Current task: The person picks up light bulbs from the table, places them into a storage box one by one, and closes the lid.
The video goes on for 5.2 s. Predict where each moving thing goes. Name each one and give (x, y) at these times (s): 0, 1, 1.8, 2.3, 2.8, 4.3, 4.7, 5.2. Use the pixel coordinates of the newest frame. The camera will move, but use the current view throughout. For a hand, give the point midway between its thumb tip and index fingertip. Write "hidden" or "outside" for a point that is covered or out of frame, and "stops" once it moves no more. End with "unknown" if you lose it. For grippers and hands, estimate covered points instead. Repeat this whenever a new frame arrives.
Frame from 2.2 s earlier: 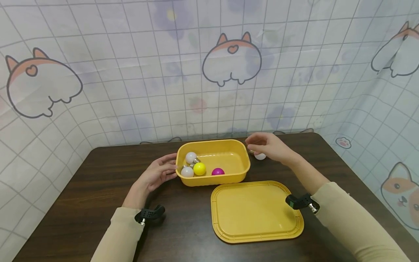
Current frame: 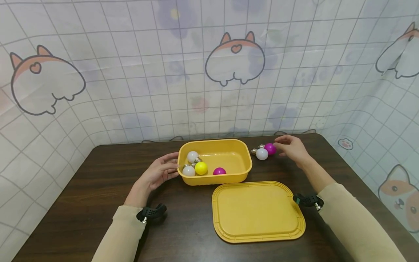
magenta light bulb: (269, 149) (269, 148) (269, 147) (271, 146) (274, 145) (265, 137) (262, 137) (255, 135)
right hand: (271, 142) (266, 143) (266, 143) (268, 142) (271, 140) (263, 133) (259, 133) (253, 132)

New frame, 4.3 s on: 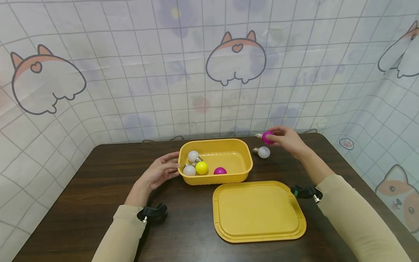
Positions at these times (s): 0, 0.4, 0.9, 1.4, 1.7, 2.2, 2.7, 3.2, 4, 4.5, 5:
magenta light bulb: (266, 138) (263, 137) (256, 136) (250, 136) (247, 137) (241, 137) (235, 139) (230, 142) (222, 147) (217, 150) (215, 153)
right hand: (264, 134) (260, 134) (254, 133) (248, 133) (245, 133) (239, 134) (233, 137) (228, 140) (220, 144) (216, 147) (212, 150)

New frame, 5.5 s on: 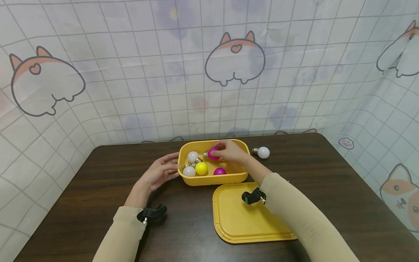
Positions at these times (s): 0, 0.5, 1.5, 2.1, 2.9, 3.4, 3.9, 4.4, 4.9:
right hand: (211, 151) (212, 151) (228, 143) (253, 140) (263, 144) (262, 145) (259, 147) stops

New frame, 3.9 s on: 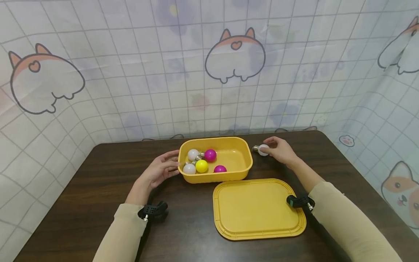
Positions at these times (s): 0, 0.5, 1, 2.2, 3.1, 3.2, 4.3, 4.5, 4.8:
white light bulb: (263, 150) (262, 150) (262, 149) (257, 141) (241, 138) (239, 138) (223, 147) (222, 149) (221, 151)
right hand: (259, 145) (258, 148) (258, 147) (254, 139) (239, 136) (237, 136) (223, 145) (221, 147) (219, 149)

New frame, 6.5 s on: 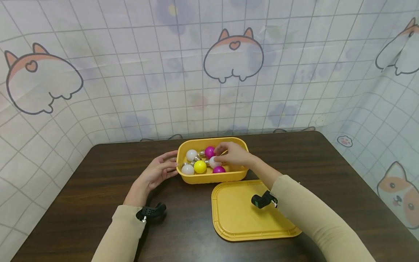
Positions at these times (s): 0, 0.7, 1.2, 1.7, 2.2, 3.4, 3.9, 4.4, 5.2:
left hand: (179, 156) (179, 156) (179, 157) (171, 158) (171, 161) (186, 185) (196, 190) (203, 193) (208, 197)
right hand: (214, 156) (218, 148) (224, 146) (237, 145) (250, 145) (277, 164) (280, 173) (286, 184) (286, 189)

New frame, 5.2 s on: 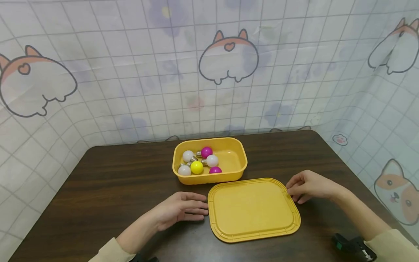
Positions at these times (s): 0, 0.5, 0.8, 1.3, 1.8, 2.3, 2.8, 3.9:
yellow plastic lid: (253, 210) (254, 209) (254, 209) (254, 208) (253, 207) (254, 206) (256, 209) (256, 201)
left hand: (205, 198) (208, 199) (209, 200) (209, 200) (210, 200) (212, 201) (213, 203) (213, 197)
right hand: (283, 189) (283, 189) (283, 189) (283, 187) (283, 186) (285, 186) (287, 188) (288, 181)

